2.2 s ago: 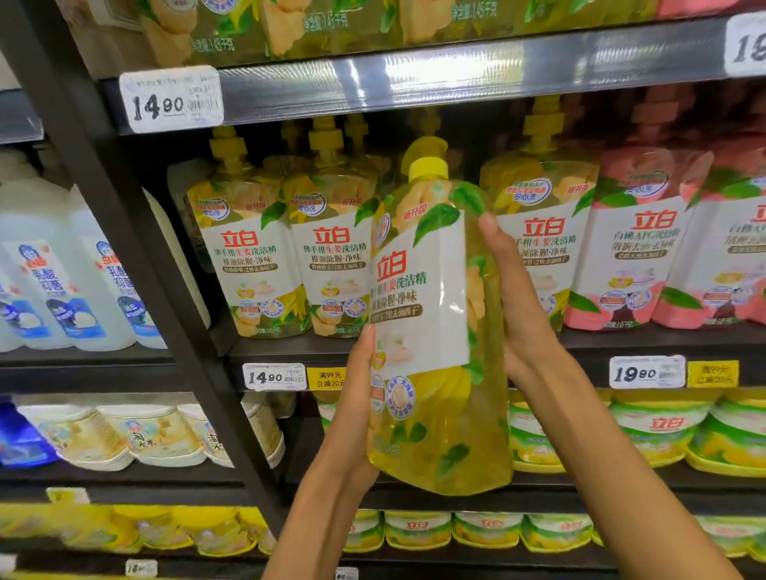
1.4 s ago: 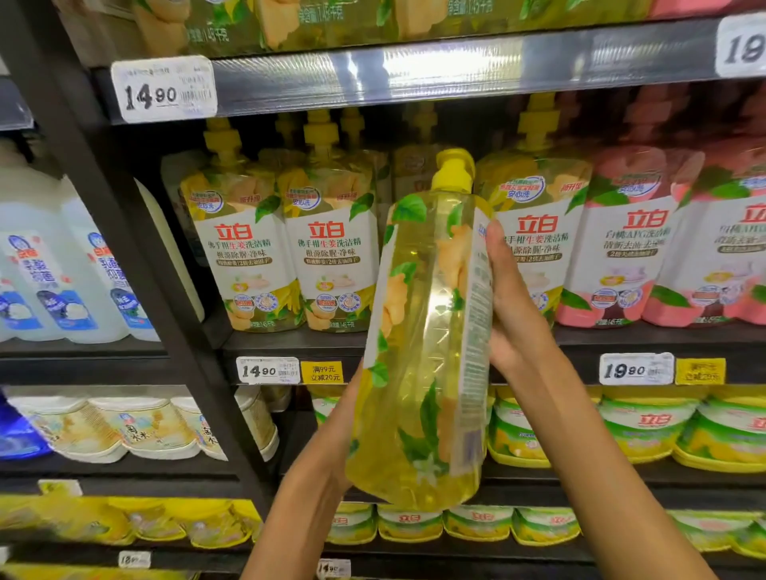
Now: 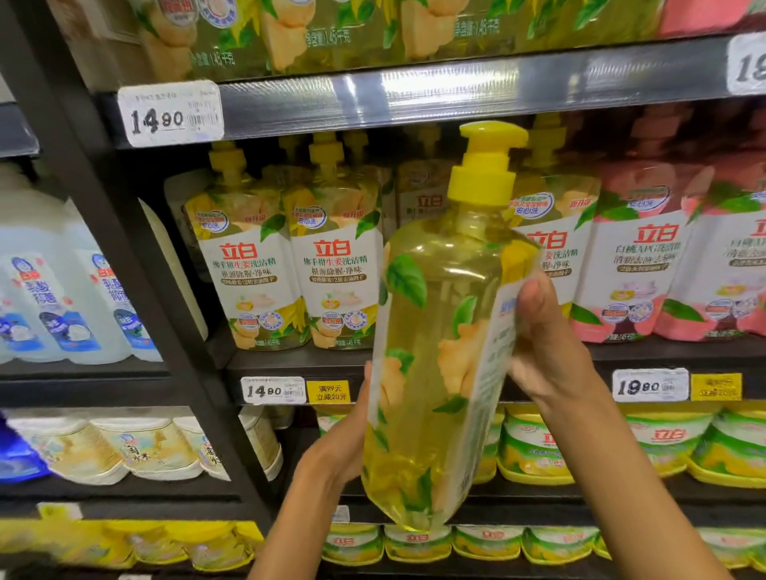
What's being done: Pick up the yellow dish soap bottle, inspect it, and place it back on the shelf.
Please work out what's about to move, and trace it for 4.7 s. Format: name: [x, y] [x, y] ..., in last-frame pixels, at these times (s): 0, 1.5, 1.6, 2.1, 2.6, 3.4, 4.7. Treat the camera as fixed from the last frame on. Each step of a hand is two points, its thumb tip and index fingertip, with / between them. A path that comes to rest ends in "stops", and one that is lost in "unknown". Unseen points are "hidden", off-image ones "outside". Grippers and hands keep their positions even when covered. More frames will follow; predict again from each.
yellow dish soap pump bottle: [445, 347] [456, 341] [464, 338] [450, 363] [456, 367] [442, 343] [466, 348]
left hand: [395, 371]/[425, 393] [443, 421]/[407, 342] [444, 428]/[407, 339] [474, 455]/[436, 373] [398, 350]/[447, 350] [431, 352]/[449, 347] [409, 373]/[436, 359]
right hand: [522, 310]/[468, 261] [496, 311]/[455, 271] [493, 335]/[452, 279] [482, 371]/[464, 292] [471, 295]/[443, 285] [465, 279]/[463, 251] [490, 277]/[443, 262]

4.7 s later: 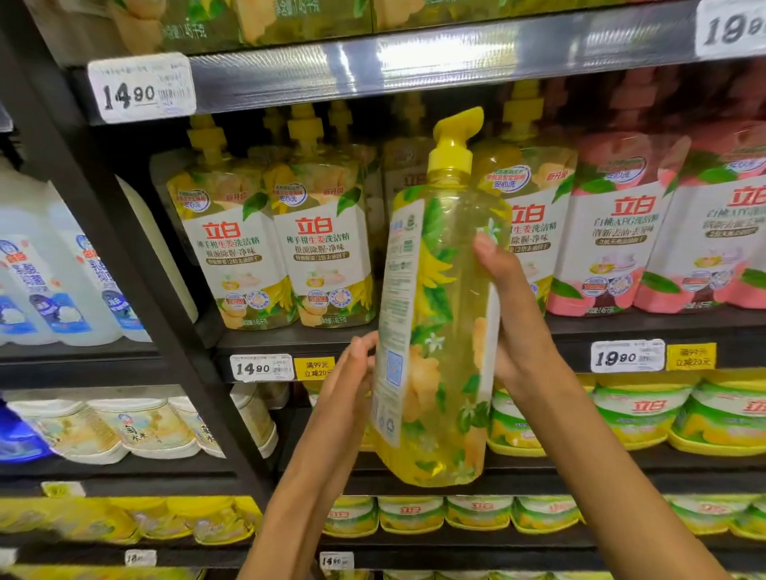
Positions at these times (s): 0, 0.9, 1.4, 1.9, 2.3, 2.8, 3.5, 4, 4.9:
yellow dish soap pump bottle: [439, 317] [439, 301] [434, 318] [435, 306] [431, 316] [429, 303] [421, 258] [420, 260] [416, 251]
left hand: [381, 339]/[414, 330] [406, 355]/[409, 317] [383, 346]/[416, 333] [440, 345]/[425, 309] [388, 330]/[431, 331] [429, 354]/[409, 308] [409, 313]/[384, 266] [409, 291]/[388, 265] [399, 282]/[396, 261]
right hand: [457, 244]/[419, 235] [476, 246]/[440, 232] [490, 245]/[423, 233] [416, 251]/[477, 197] [436, 233]/[427, 232] [424, 252]/[452, 205] [409, 270]/[456, 149] [407, 221]/[457, 157] [401, 184]/[453, 137]

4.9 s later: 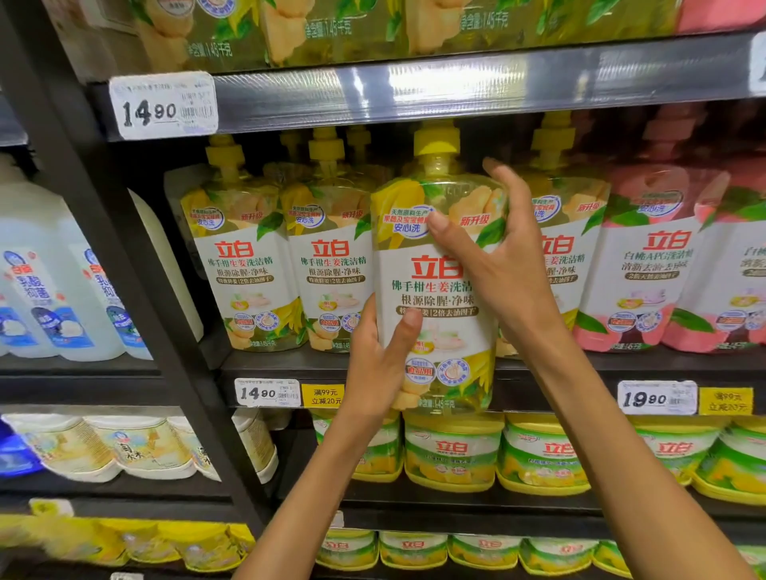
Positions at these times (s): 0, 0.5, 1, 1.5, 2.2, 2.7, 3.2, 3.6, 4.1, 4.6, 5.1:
yellow dish soap pump bottle: [438, 281] [432, 277] [430, 266] [433, 258] [430, 252] [435, 249] stops
yellow dish soap pump bottle: [553, 249] [553, 249] [553, 249] [553, 249] [553, 249] [553, 249] [562, 251] [569, 252] [576, 267] [572, 273] [590, 313]
left hand: [419, 314]/[415, 289] [420, 310]/[383, 276] [430, 347]/[377, 292] [431, 334]/[379, 293] [432, 334]/[386, 293] [431, 328]/[392, 298] [539, 296]/[480, 264] [529, 291]/[498, 271] [535, 298]/[497, 281] [536, 306]/[492, 285] [547, 326]/[529, 311]
right hand: [428, 212]/[481, 164] [426, 227]/[472, 178] [429, 221]/[470, 182] [446, 220]/[493, 199] [445, 217]/[485, 197] [533, 192]/[561, 158] [558, 197]/[601, 216] [550, 224]/[596, 176] [556, 211]/[588, 165] [582, 214]/[605, 174] [605, 226]/[607, 198]

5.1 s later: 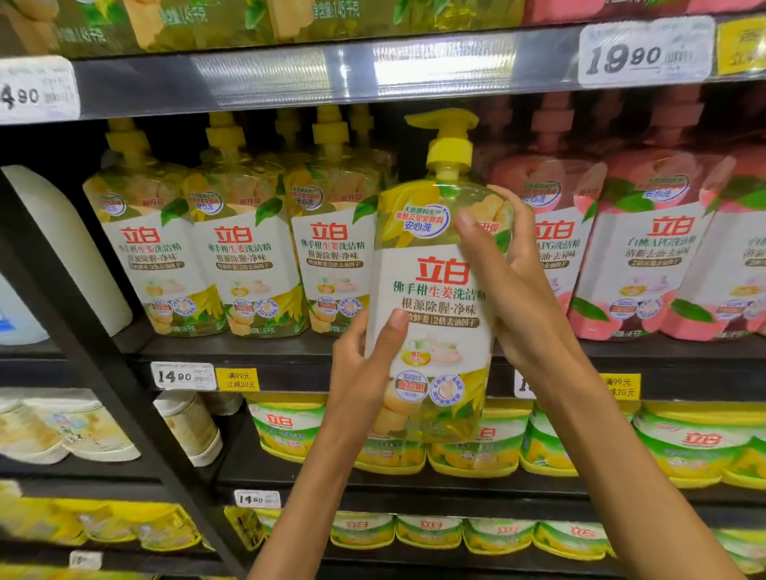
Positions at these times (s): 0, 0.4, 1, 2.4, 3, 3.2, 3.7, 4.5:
yellow dish soap pump bottle: [436, 299] [441, 338] [439, 359] [444, 338] [466, 308] [471, 300] [451, 324] [465, 339]
left hand: [404, 312]/[412, 299] [389, 334]/[426, 328] [379, 354]/[439, 368] [418, 363]/[420, 325] [422, 367]/[409, 314] [414, 348]/[409, 309] [383, 332]/[410, 302] [399, 341]/[461, 358]
right hand: [454, 215]/[475, 188] [452, 240]/[460, 220] [496, 203]/[427, 226] [489, 229]/[453, 195] [499, 286]/[494, 198] [511, 281]/[511, 188] [470, 261]/[471, 207] [537, 222]/[451, 220]

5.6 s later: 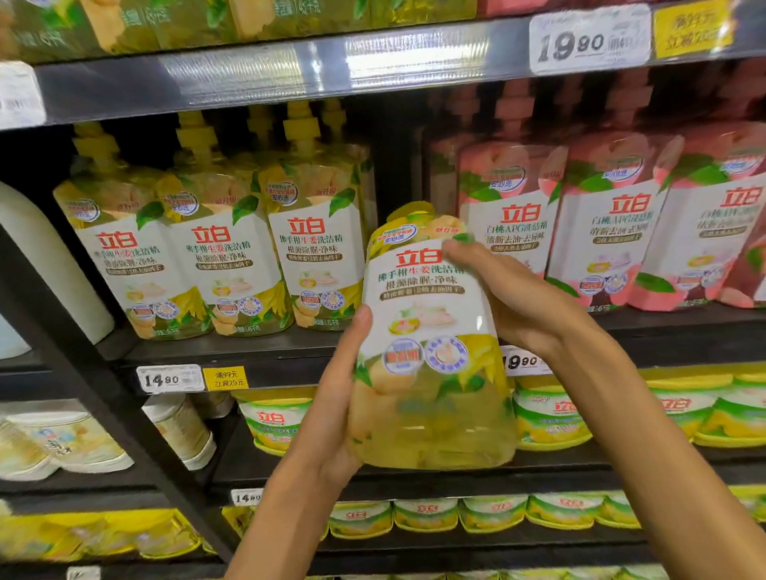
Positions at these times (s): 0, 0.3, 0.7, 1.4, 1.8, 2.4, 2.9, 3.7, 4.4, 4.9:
yellow dish soap pump bottle: [429, 329] [437, 337] [427, 339] [434, 303] [423, 292] [427, 317] [419, 300] [410, 305] [432, 277] [442, 276]
left hand: [376, 312]/[422, 314] [360, 306]/[423, 310] [373, 324]/[425, 329] [432, 384]/[400, 308] [423, 385]/[389, 304] [413, 357]/[408, 317] [361, 297]/[405, 293] [353, 317]/[423, 305] [433, 329]/[413, 289] [431, 346]/[400, 272]
right hand: [437, 241]/[415, 259] [452, 261]/[419, 273] [427, 242]/[406, 271] [446, 298]/[442, 240] [434, 316]/[433, 223] [425, 125]/[400, 124] [461, 177]/[434, 175] [414, 220]/[408, 239] [454, 225]/[432, 215] [483, 215]/[449, 216]

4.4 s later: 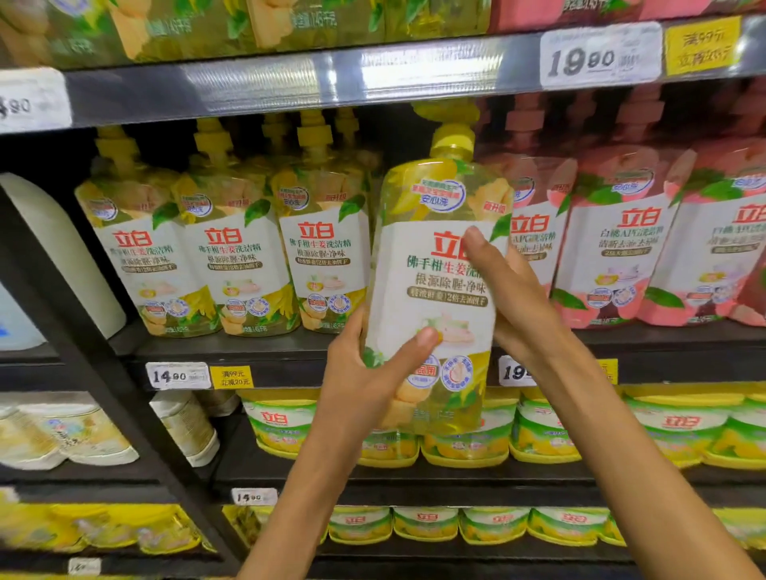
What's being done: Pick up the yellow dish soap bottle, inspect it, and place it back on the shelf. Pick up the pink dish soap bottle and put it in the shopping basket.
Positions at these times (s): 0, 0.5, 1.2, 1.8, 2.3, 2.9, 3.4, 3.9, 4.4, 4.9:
yellow dish soap pump bottle: [437, 285] [447, 284] [430, 253] [423, 244] [415, 238] [415, 232] stops
pink dish soap pump bottle: [527, 227] [527, 227] [527, 227] [527, 227] [527, 227] [527, 227] [512, 228] [525, 230] [543, 256] [542, 302]
left hand: [436, 336]/[418, 296] [434, 353]/[405, 278] [422, 294]/[401, 266] [418, 286]/[365, 246] [418, 304]/[365, 261] [416, 309]/[372, 261] [503, 302]/[475, 250] [506, 285]/[468, 254] [540, 312]/[483, 281] [521, 334]/[527, 324]
right hand: [461, 234]/[440, 223] [490, 225]/[456, 225] [421, 236]/[464, 190] [428, 227]/[495, 171] [428, 215]/[476, 177] [421, 216]/[466, 190] [491, 186]/[568, 197] [502, 206]/[582, 181] [520, 182]/[544, 156] [572, 185]/[523, 188]

